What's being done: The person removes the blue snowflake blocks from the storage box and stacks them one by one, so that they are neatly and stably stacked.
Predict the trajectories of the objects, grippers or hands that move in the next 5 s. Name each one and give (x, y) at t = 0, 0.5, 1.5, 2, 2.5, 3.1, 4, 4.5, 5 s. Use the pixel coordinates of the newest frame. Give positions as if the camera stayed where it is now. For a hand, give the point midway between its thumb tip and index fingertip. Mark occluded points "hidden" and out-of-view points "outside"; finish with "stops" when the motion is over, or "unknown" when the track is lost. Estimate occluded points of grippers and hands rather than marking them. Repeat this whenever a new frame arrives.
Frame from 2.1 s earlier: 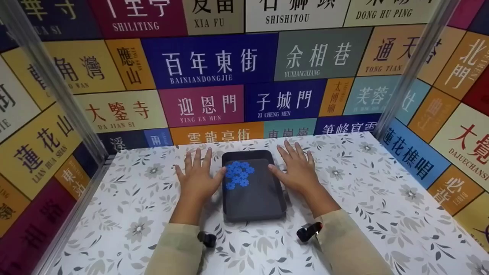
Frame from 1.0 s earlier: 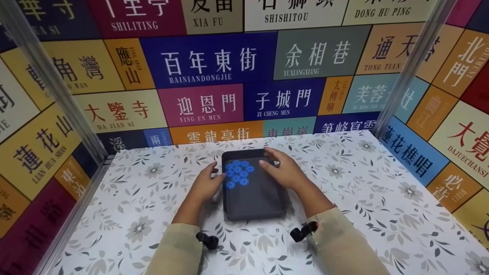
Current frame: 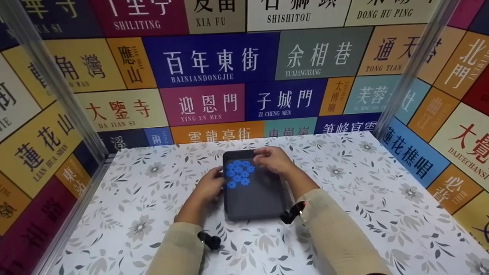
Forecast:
blue snowflake block: (251, 168) (251, 168) (251, 168) (250, 168) (251, 167) (260, 153) (285, 159) (289, 167) (289, 169)
right hand: (259, 153) (258, 151) (257, 162) (256, 164) (255, 162) (266, 146) (292, 153) (297, 159) (296, 162)

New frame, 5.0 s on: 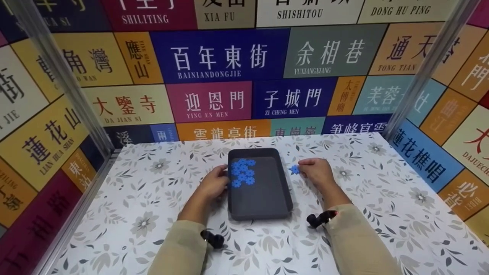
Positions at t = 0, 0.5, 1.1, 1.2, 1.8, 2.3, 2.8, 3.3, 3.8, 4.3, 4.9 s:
right hand: (303, 162) (303, 162) (298, 157) (296, 155) (281, 155) (264, 154) (254, 157) (253, 168) (255, 173) (254, 176) (255, 177)

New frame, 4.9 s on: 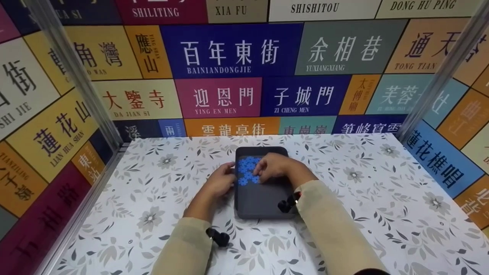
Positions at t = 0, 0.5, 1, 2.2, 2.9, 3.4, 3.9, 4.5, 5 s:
blue snowflake block: (256, 179) (256, 177) (258, 169) (305, 166) (304, 169) stops
right hand: (263, 176) (263, 174) (264, 163) (312, 160) (312, 162) (313, 163) (313, 164) (313, 161) (298, 153)

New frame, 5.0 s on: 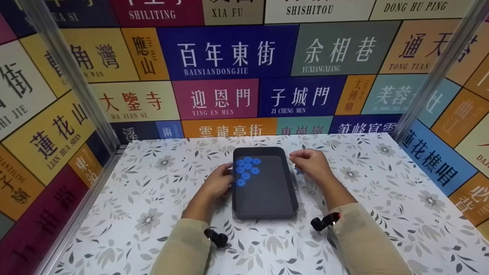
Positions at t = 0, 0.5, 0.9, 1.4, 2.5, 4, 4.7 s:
blue snowflake block: (255, 170) (255, 170) (255, 170) (255, 170) (254, 170) (267, 158) (300, 164)
right hand: (295, 153) (277, 144) (265, 143) (260, 152) (259, 166) (274, 150) (307, 158)

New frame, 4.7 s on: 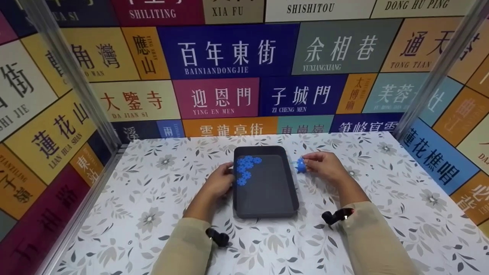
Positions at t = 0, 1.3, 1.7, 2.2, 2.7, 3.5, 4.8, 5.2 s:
right hand: (308, 157) (310, 161) (310, 161) (305, 155) (284, 151) (265, 138) (262, 153) (262, 154)

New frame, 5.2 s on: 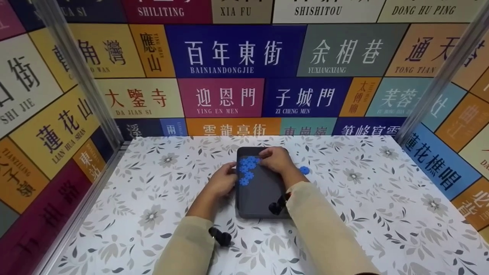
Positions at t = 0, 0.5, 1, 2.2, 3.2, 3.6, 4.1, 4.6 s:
blue snowflake block: (259, 161) (261, 160) (260, 156) (306, 164) (304, 168) (304, 169) (304, 169) hidden
right hand: (264, 155) (265, 155) (266, 150) (314, 158) (314, 161) (314, 162) (313, 160) (291, 151)

